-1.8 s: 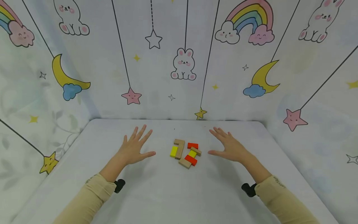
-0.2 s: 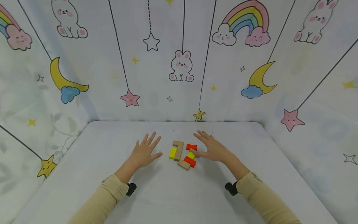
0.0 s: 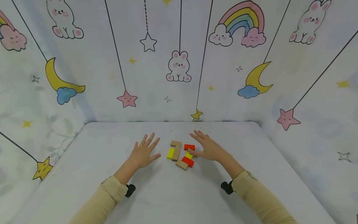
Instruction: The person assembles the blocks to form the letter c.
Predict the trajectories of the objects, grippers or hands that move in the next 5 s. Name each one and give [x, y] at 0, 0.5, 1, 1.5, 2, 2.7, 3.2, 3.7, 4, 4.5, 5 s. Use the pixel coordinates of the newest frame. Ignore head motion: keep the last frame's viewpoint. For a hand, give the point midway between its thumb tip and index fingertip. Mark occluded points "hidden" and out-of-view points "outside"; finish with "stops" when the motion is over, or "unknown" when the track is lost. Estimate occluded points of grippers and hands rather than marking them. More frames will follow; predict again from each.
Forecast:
long plain wooden block: [176, 154] [176, 154] [176, 154] [176, 154] [176, 154] [176, 154] [176, 154] [175, 155] [175, 157] [173, 162] [170, 166]
right hand: [191, 144] [187, 145] [185, 146] [183, 145] [179, 147] [176, 151] [177, 155] [177, 158] [176, 160] [175, 164] [172, 168]

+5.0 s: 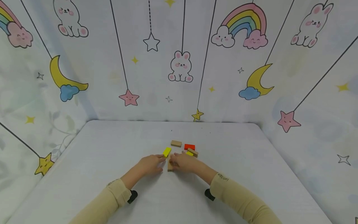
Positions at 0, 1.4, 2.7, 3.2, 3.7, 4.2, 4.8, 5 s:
long plain wooden block: [171, 164] [163, 169] stops
right hand: [172, 166] [163, 172] [168, 160] stops

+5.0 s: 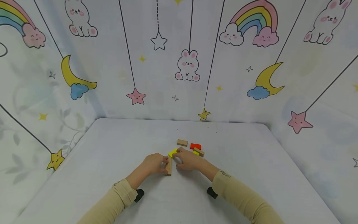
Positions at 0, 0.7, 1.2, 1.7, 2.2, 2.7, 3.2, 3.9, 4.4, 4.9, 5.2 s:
plain wooden block: [182, 143] [182, 143] [182, 143] [182, 143] [181, 142] [181, 144] [183, 146] [184, 149] stops
left hand: [168, 169] [169, 159] stops
right hand: [175, 162] [179, 155] [182, 150] [183, 149] [183, 148] [184, 148] [186, 149] [187, 151] stops

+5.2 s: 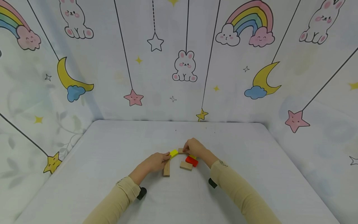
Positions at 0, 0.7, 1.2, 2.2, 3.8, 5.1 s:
plain wooden block: [186, 166] [186, 166] [186, 166] [188, 169] [202, 187] [191, 189]
red block: [192, 161] [192, 161] [192, 161] [192, 164] [204, 180] hidden
red block: hidden hidden [193, 147] [196, 151] [207, 170] [208, 169]
yellow block: [193, 157] [193, 157] [193, 157] [195, 159] [210, 177] hidden
left hand: [170, 160] [170, 160] [169, 159] [188, 175] [205, 204] [187, 194]
right hand: [185, 153] [184, 151] [190, 149] [194, 155] [207, 175] [194, 192]

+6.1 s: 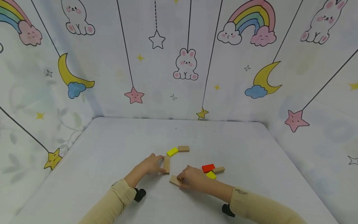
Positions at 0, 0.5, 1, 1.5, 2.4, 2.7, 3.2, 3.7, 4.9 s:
red block: hidden [203, 175] [203, 175] [203, 175] [203, 175] [203, 175] [203, 175] [203, 178] [190, 181]
left hand: [165, 166] [166, 164] [166, 165] [166, 165] [166, 164] [165, 162] [171, 171] [173, 179] [172, 179]
right hand: [179, 185] [176, 183] [175, 183] [175, 183] [173, 183] [180, 176] [201, 173] [204, 181] [190, 184]

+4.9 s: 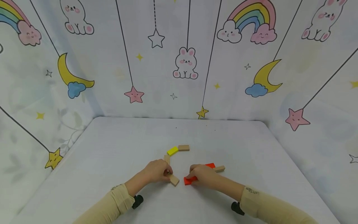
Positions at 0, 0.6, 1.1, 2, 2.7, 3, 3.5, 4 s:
red block: [210, 166] [210, 166] [210, 166] [210, 166] [210, 166] [208, 168] [206, 165] [201, 157]
left hand: [172, 178] [172, 179] [171, 179] [172, 177] [169, 153] [173, 148] [177, 150] [179, 152]
right hand: [190, 183] [187, 183] [186, 185] [186, 184] [202, 171] [208, 171] [208, 168] [202, 160]

